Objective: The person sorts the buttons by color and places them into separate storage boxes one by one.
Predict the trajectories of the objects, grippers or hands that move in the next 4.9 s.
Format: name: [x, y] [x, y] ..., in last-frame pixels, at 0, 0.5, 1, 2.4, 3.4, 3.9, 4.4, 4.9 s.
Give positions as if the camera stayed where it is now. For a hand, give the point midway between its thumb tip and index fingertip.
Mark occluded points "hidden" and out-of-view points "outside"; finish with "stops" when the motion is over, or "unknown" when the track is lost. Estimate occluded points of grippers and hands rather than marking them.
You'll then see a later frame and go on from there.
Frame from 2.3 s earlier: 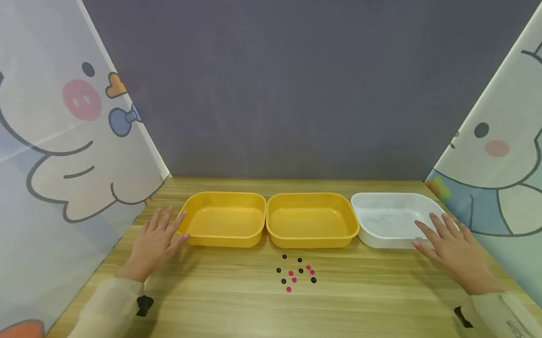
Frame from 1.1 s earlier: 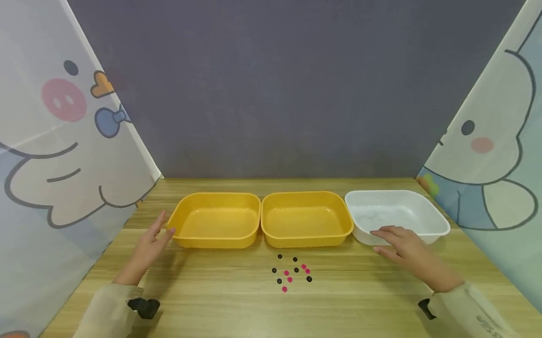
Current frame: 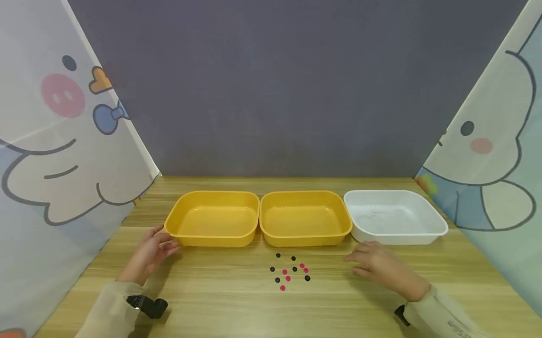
small pink button: [306, 270] [306, 270] [306, 270] [306, 270] [305, 270] [304, 270] [304, 270] [304, 259]
right hand: [348, 272] [336, 275] [319, 277] [308, 276] [307, 278] [309, 281] [311, 281] [309, 268]

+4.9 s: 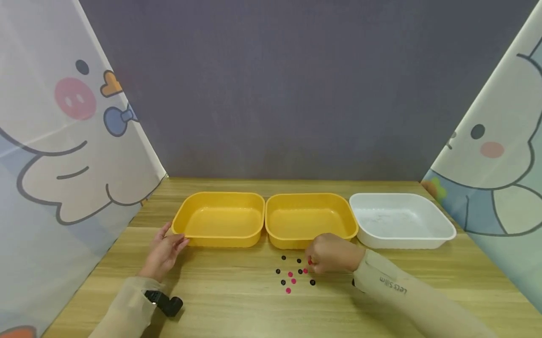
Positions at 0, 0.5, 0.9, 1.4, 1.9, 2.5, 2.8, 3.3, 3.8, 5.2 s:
small pink button: [310, 262] [302, 248] [292, 240] [280, 230] [268, 226] [259, 219] [250, 219] [243, 214] [235, 210] [238, 228]
right hand: [315, 271] [306, 254] [295, 248] [283, 237] [271, 231] [261, 226] [251, 226] [244, 223] [238, 216] [243, 220]

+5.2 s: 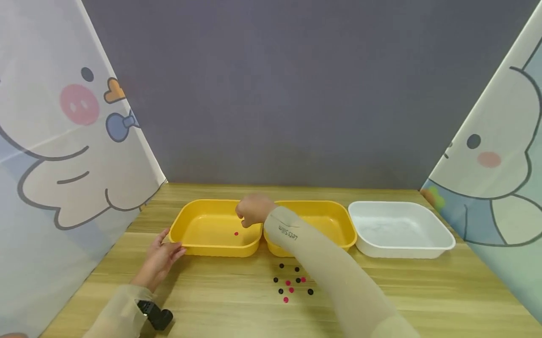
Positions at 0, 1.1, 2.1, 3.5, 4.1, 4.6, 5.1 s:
small pink button: [291, 290] [291, 290] [291, 290] [291, 290] [292, 290] [292, 285] [288, 272]
right hand: [242, 226] [268, 251] [289, 287] [291, 301] [293, 301] [294, 297] [285, 281]

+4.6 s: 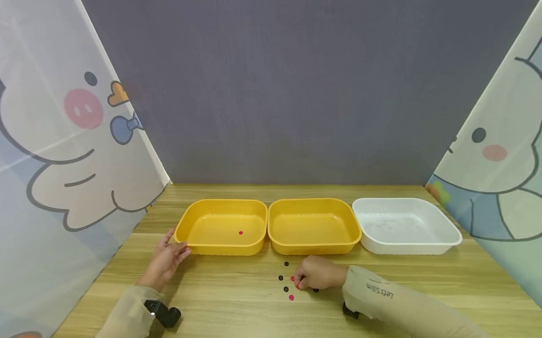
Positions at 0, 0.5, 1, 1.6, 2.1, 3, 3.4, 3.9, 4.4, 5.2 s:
small pink button: [297, 284] [292, 270] [288, 255] [274, 243] [264, 239] [248, 226] [241, 220] [236, 213] [238, 207] [238, 204]
right hand: [300, 295] [290, 279] [284, 263] [273, 249] [261, 246] [245, 232] [238, 225] [232, 217] [236, 210] [235, 205]

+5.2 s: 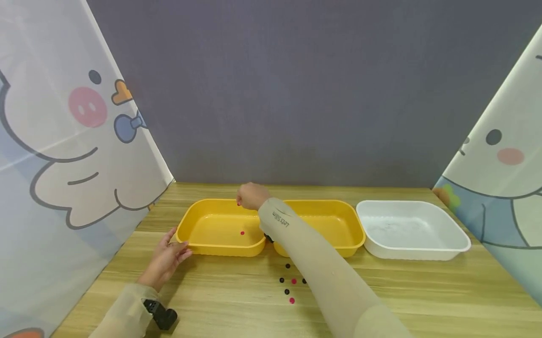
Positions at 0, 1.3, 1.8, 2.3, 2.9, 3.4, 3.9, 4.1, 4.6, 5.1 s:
small pink button: [239, 204] [242, 225] stops
right hand: [236, 205] [267, 230] [273, 239] [285, 258] [290, 280] [294, 294] [297, 293] stops

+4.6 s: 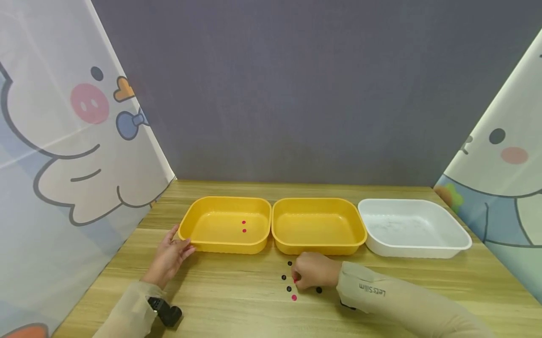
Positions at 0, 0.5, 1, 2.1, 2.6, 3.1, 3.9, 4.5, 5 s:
small pink button: [296, 281] [293, 280] [286, 267] [274, 239] [271, 234] [268, 228] [260, 223] [251, 221] [243, 214]
right hand: [300, 291] [301, 292] [288, 276] [274, 246] [271, 240] [267, 235] [259, 229] [250, 225] [243, 221]

